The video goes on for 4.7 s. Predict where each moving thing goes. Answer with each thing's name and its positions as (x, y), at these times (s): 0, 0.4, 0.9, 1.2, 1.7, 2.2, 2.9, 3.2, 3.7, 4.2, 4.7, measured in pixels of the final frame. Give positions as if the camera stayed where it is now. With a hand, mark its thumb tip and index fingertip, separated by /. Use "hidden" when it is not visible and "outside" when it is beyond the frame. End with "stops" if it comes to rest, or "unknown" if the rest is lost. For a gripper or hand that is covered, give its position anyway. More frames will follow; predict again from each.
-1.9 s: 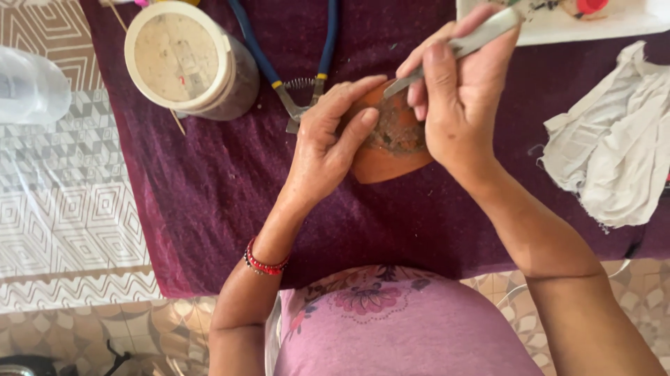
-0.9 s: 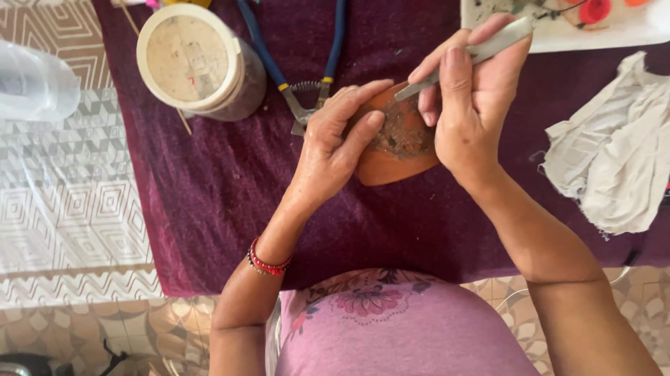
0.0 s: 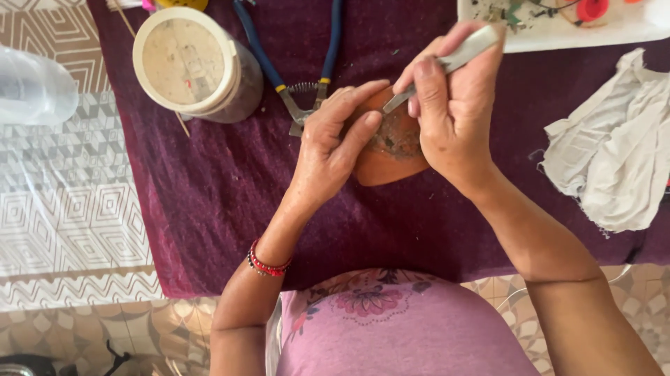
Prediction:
small white-handled knife: (443, 69) (456, 63) (452, 69) (459, 64) (461, 67) (458, 70) (463, 61) (464, 58) (457, 62) (467, 60) (462, 57)
right hand: (421, 56)/(439, 55) (439, 52)/(455, 52) (433, 58)/(444, 52) (444, 51)/(454, 49) (447, 55)/(456, 53) (444, 60)/(453, 53) (451, 49)/(461, 48) (454, 44)/(461, 45) (442, 50)/(451, 49) (456, 46)/(466, 48) (448, 44)/(458, 44)

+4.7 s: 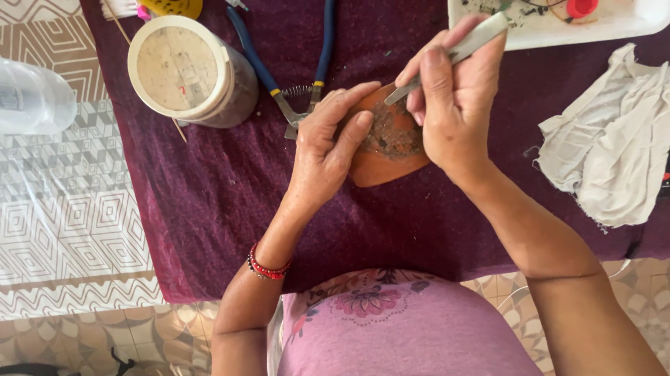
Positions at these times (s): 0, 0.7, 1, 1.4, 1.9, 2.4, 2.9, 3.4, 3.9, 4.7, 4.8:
small white-handled knife: (447, 59) (452, 61) (434, 71) (440, 71) (439, 69) (437, 71) (454, 63) (448, 64) (452, 62) (451, 71) (453, 71)
left hand: (367, 114)/(376, 86) (366, 113)/(377, 87) (367, 114)/(376, 86) (367, 114)/(376, 86) (367, 114)/(376, 87) (366, 114)/(376, 87) (366, 113)/(377, 87) (366, 113)/(375, 86) (366, 114)/(377, 79) (384, 108)/(382, 112) (390, 112)/(381, 114)
right hand: (433, 46)/(443, 46) (438, 48)/(448, 50) (413, 63)/(426, 56) (421, 62)/(433, 54) (423, 58)/(434, 50) (419, 61)/(429, 51) (440, 51)/(447, 50) (435, 51)/(444, 44) (440, 46)/(444, 44) (435, 53)/(438, 50) (436, 53)/(439, 47)

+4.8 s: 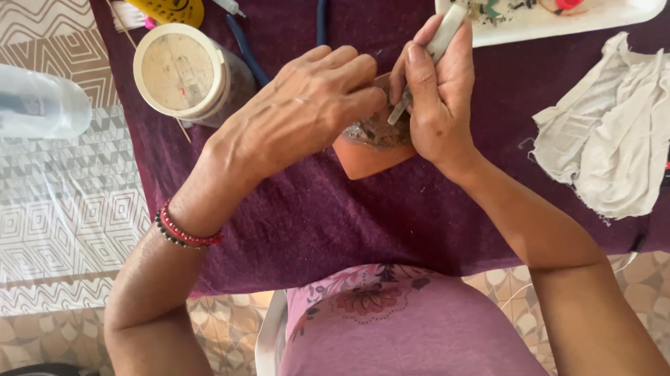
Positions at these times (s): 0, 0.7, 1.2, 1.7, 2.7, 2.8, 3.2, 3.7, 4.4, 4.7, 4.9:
terracotta pot with crusty patch: (375, 127) (378, 129) (377, 129) (383, 127) (385, 125) (385, 125) (385, 125) (378, 129) (388, 131) (382, 131) (379, 131)
small white-handled knife: (428, 63) (425, 64) (426, 64) (405, 95) (631, 18) (631, 16) (537, 18) (464, 37) (429, 53) (423, 54) (424, 53)
left hand: (373, 105)/(365, 107) (369, 102)/(364, 106) (362, 102)/(358, 105) (354, 99)/(358, 110) unknown
right hand: (411, 46)/(414, 41) (410, 47)/(412, 49) (409, 47)/(412, 46) (371, 107)/(358, 89) outside/(632, 8) outside/(627, 9) outside/(556, 3) (474, 36)/(447, 31) (427, 51)/(404, 55) stops

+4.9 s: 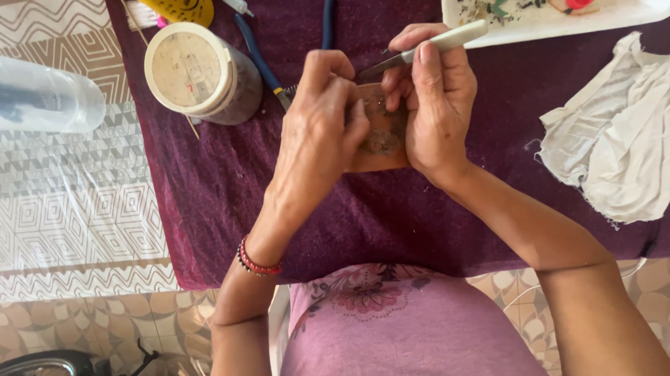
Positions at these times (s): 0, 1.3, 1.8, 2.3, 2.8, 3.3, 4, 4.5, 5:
small white-handled knife: (422, 50) (428, 48) (423, 53) (421, 85) (405, 89) (401, 86) (454, 44) (469, 35) (486, 25)
left hand: (358, 103)/(350, 108) (365, 101)/(358, 106) (351, 108)/(347, 112) (353, 106)/(349, 110) (365, 106)/(363, 106) (386, 130)/(354, 91) (389, 130)/(364, 93) (341, 109)/(352, 96) (357, 111)/(362, 101)
right hand: (425, 45)/(401, 50) (434, 44)/(410, 44) (425, 49)/(405, 51) (377, 118)/(372, 91) (372, 91)/(375, 92) (363, 85)/(376, 87) (411, 34)/(416, 39) unknown

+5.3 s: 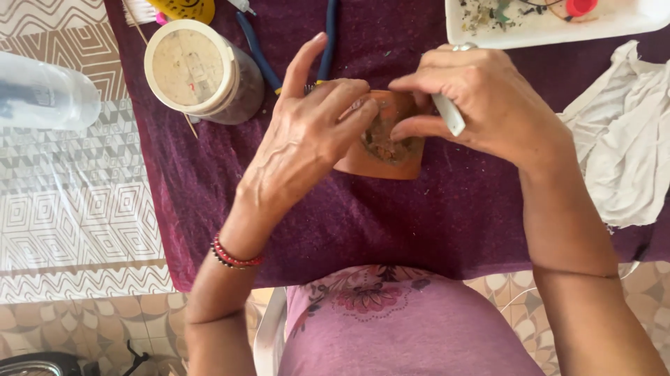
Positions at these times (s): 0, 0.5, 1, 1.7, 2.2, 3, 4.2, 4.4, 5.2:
terracotta pot with crusty patch: (381, 134) (384, 138) (381, 134) (377, 136) (379, 135) (381, 138) (390, 136) (395, 137) (396, 138)
small white-handled knife: (440, 98) (437, 97) (435, 96) (434, 97) (433, 103) (429, 81) (426, 88) stops
left hand: (365, 94)/(364, 110) (392, 103)/(385, 115) (371, 99)/(371, 104) (354, 68)/(353, 82) (409, 6)/(388, 21) (391, 191)/(349, 91) (415, 176)/(361, 100) (421, 175)/(366, 101) (424, 173)/(367, 99)
right hand: (393, 139)/(391, 88) (392, 138)/(386, 94) (390, 139)/(387, 96) (390, 139)/(390, 98) (391, 141)/(389, 96) (380, 116)/(384, 93) (392, 110)/(391, 106) (392, 114)/(388, 108) (367, 94)/(406, 119)

